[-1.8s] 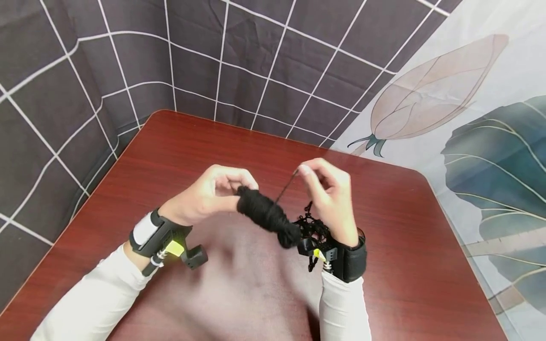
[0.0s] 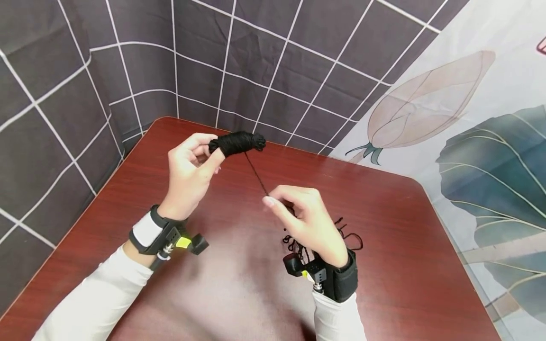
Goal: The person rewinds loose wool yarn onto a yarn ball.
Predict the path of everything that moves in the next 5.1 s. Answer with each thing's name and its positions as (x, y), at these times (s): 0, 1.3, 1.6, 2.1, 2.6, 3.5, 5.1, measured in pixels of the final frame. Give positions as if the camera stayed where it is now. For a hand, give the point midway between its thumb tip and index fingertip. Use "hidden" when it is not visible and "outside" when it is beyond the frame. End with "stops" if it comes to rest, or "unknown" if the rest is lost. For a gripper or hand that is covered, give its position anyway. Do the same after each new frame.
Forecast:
black yarn ball: (236, 143) (234, 139) (253, 169) (274, 215) (240, 144) (265, 190) hidden
left hand: (228, 148) (223, 144) (244, 169) (263, 204) (232, 150) (251, 184) unknown
right hand: (269, 206) (266, 206) (299, 196) (296, 176) (266, 202) (284, 182) (269, 205)

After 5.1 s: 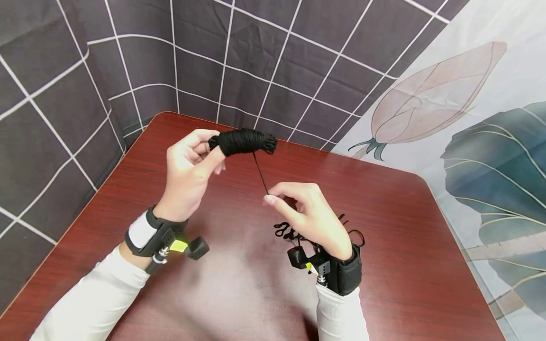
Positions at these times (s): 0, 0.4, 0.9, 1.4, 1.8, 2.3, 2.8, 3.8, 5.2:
black yarn ball: hidden (255, 170) (268, 223) (239, 137) (257, 177) (264, 191) (251, 160) (250, 149) (279, 165)
right hand: (270, 202) (297, 199) (304, 175) (271, 199) (302, 187) (283, 184) (283, 203) (267, 197) (278, 180)

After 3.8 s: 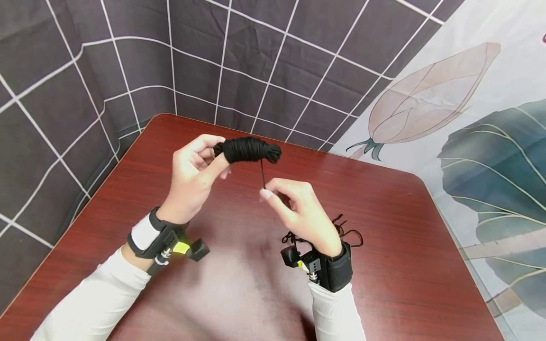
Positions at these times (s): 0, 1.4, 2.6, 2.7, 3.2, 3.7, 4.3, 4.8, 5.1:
black yarn ball: (247, 150) (277, 165) (244, 156) (255, 170) (276, 203) (267, 183) (242, 153) (271, 203) (270, 202)
left hand: (235, 152) (269, 184) (247, 156) (258, 169) (277, 206) (269, 184) (243, 151) (271, 203) (269, 202)
right hand: (265, 197) (276, 180) (256, 196) (266, 192) (296, 175) (274, 174) (255, 189) (291, 178) (279, 175)

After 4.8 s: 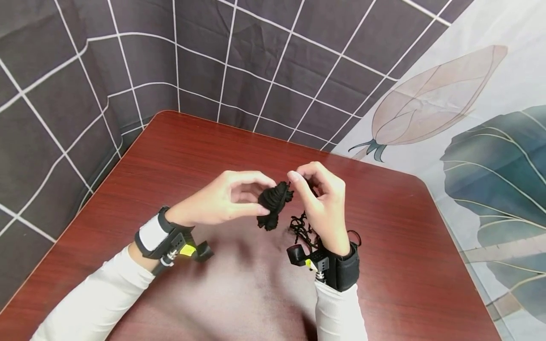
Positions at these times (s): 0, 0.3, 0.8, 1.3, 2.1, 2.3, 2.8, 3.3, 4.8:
black yarn ball: (274, 203) (272, 201) (263, 172) (250, 162) (258, 166) (247, 151) (266, 198) (256, 162) (254, 165)
left hand: (274, 202) (272, 201) (261, 170) (253, 160) (258, 162) (246, 150) (268, 196) (256, 161) (257, 165)
right hand: (294, 178) (282, 175) (270, 178) (258, 192) (268, 184) (259, 192) (282, 184) (266, 184) (264, 193)

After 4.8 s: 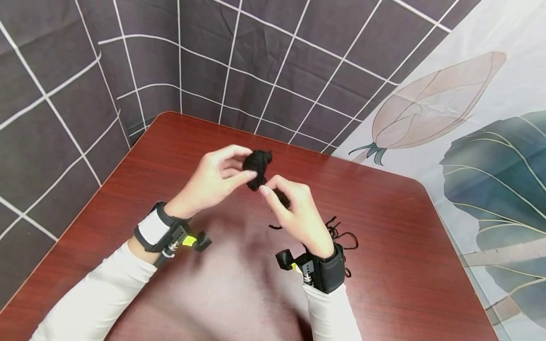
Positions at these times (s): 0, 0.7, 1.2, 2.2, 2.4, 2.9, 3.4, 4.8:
black yarn ball: (257, 167) (262, 169) (262, 186) (255, 164) (263, 192) (267, 180) (252, 158) (256, 161)
left hand: (259, 167) (261, 166) (266, 183) (257, 163) (268, 189) (267, 176) (252, 155) (256, 160)
right hand: (266, 194) (269, 181) (274, 185) (263, 189) (275, 186) (274, 180) (263, 189) (264, 194)

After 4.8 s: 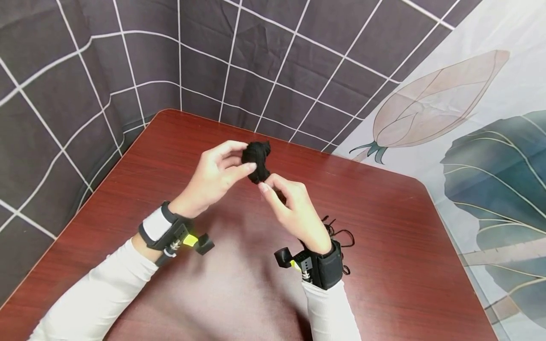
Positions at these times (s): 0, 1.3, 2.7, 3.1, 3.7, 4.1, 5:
black yarn ball: (257, 160) (256, 161) (261, 172) (275, 206) (254, 155) (267, 187) (254, 157)
left hand: (257, 158) (257, 159) (262, 169) (274, 202) (253, 153) (269, 183) (254, 155)
right hand: (265, 194) (261, 192) (272, 191) (285, 180) (265, 194) (277, 191) (263, 195)

